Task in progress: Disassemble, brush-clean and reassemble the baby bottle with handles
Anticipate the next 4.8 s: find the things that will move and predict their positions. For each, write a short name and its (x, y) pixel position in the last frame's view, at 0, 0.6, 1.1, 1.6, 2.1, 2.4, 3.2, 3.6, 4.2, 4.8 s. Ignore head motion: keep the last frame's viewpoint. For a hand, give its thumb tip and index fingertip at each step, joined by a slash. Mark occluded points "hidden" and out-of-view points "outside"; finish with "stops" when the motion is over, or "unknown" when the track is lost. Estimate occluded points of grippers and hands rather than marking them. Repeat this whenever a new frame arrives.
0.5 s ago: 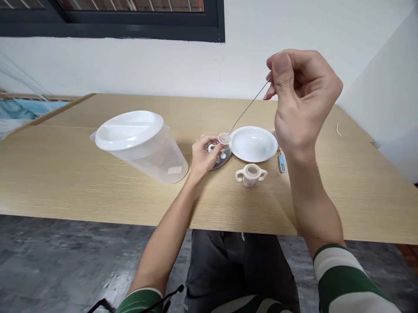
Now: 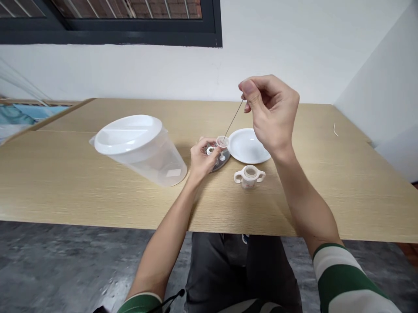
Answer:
thin wire straw brush: (233, 120) (219, 136) (221, 133) (236, 117) (236, 117) (232, 119) (219, 134) (218, 136) (220, 135) (222, 134)
left hand: (222, 146)/(221, 144) (219, 143)/(216, 141) (220, 143)/(218, 142) (220, 146)/(218, 144) (218, 145)/(214, 142) (219, 145)/(215, 143) (217, 143)/(214, 141) (217, 143)/(214, 141) (218, 140)/(211, 138) (219, 140)/(212, 135)
right hand: (245, 77)/(237, 91) (210, 120)/(214, 129) (217, 108)/(214, 117) (260, 70)/(243, 83) (263, 69)/(251, 82) (257, 77)/(246, 86) (214, 112)/(213, 121) (213, 122)/(210, 127) (213, 127)/(210, 131) (221, 119)/(216, 121)

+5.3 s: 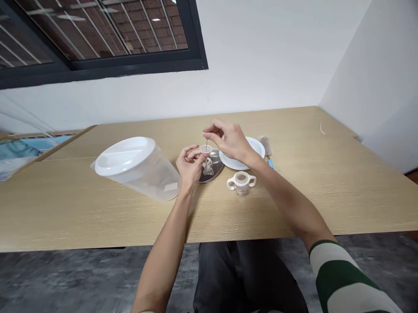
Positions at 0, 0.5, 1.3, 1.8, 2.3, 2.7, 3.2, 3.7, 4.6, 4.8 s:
thin wire straw brush: (206, 146) (207, 146) (211, 139) (214, 133) (224, 123) (219, 129) (209, 139) (206, 144) (213, 136) (216, 132)
right hand: (205, 134)/(204, 136) (203, 138)/(203, 140) (214, 121)/(205, 113) (221, 110)/(215, 106) (248, 84)/(247, 82) (236, 97)/(230, 90) (215, 114)/(209, 112) (205, 131)/(202, 126) (214, 116)/(214, 116) (219, 110)/(217, 109)

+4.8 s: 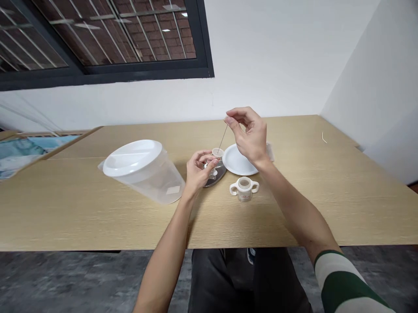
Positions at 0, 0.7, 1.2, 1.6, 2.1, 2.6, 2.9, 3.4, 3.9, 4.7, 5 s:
thin wire straw brush: (223, 137) (224, 136) (234, 125) (228, 131) (218, 137) (211, 143) (211, 144) (211, 149) (210, 154) (224, 138) (226, 137)
left hand: (219, 160)/(210, 153) (216, 159)/(207, 155) (213, 159)/(206, 155) (213, 158)/(205, 155) (213, 158)/(204, 155) (212, 158)/(203, 156) (213, 158)/(203, 155) (213, 158)/(203, 155) (211, 156)/(200, 153) (219, 159)/(210, 155) (218, 160)/(210, 155)
right hand: (227, 117)/(225, 115) (232, 113)/(230, 109) (256, 95)/(260, 93) (246, 102)/(247, 100) (229, 115)/(226, 110) (217, 126)/(214, 126) (217, 128)/(211, 129) (210, 138)/(206, 141) (207, 144)/(202, 145) (230, 115)/(229, 112) (237, 111)/(232, 106)

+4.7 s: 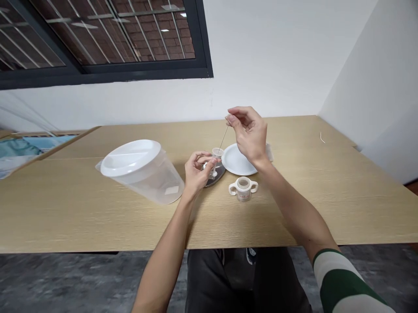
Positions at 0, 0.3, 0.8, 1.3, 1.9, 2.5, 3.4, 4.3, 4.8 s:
thin wire straw brush: (223, 138) (226, 137) (217, 141) (217, 144) (213, 144) (216, 143) (215, 146) (210, 158) (225, 131)
left hand: (218, 159)/(209, 155) (218, 160)/(209, 155) (215, 160)/(205, 154) (219, 160)/(211, 155) (221, 162)/(216, 153) (216, 161)/(220, 158) (210, 158)/(218, 159) (209, 157)/(209, 150) (217, 161)/(215, 154)
right hand: (229, 115)/(227, 112) (236, 111)/(231, 106) (224, 119)/(219, 111) (214, 125)/(207, 114) (209, 130)/(200, 118) (211, 125)/(206, 113) (210, 129)/(206, 116) (208, 141)/(201, 142) (243, 98)/(244, 98)

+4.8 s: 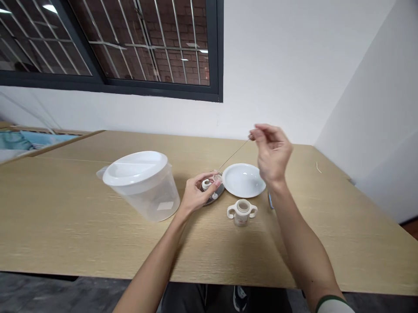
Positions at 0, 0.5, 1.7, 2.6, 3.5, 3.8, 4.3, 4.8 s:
thin wire straw brush: (234, 154) (245, 149) (252, 177) stops
clear bottle nipple with weighted straw: (217, 180) (209, 175) (207, 173) (211, 171) (213, 186) (215, 186) (217, 185) (215, 188)
blue-handled bottle brush: (270, 198) (270, 198) (270, 198) (270, 198) (270, 198) (270, 198) (270, 198) (272, 190)
left hand: (220, 181)/(218, 173) (213, 174)/(207, 164) (212, 172)/(205, 164) (214, 167)/(211, 162) (219, 189)/(217, 183) (219, 190)/(217, 184) (221, 185)/(220, 182) (224, 183)/(222, 190)
right hand: (255, 130)/(255, 129) (272, 125)/(271, 124) (272, 170)/(274, 170) (280, 172)/(277, 176) (283, 174)/(280, 177) (281, 174)/(278, 178) (281, 176)/(280, 182) (272, 189)/(276, 194)

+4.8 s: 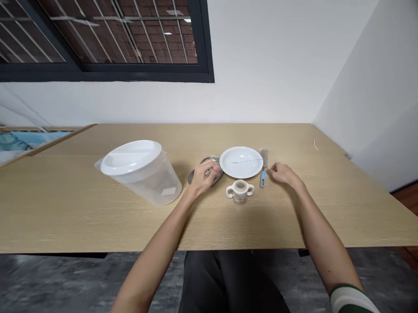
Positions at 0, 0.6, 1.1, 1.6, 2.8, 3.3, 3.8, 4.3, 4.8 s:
baby bottle with white handles: (240, 191) (241, 191) (240, 190) (240, 190) (218, 165) (212, 165) (210, 166) (206, 166) (207, 169)
blue-handled bottle brush: (264, 168) (263, 169) (264, 168) (264, 168) (288, 137) (275, 143) (263, 149) (251, 155) (247, 163)
left hand: (219, 166)/(219, 173) (241, 198)/(237, 176) (242, 198)/(237, 177) (242, 198)/(238, 179) (211, 165)/(215, 156) (206, 157)/(209, 157) (210, 160)/(210, 155) (213, 169)/(208, 154) (219, 173)/(215, 158)
right hand: (268, 169)/(273, 174) (256, 175)/(269, 180) (248, 181)/(255, 179) (259, 178)/(264, 180) (285, 149)/(287, 149) unknown

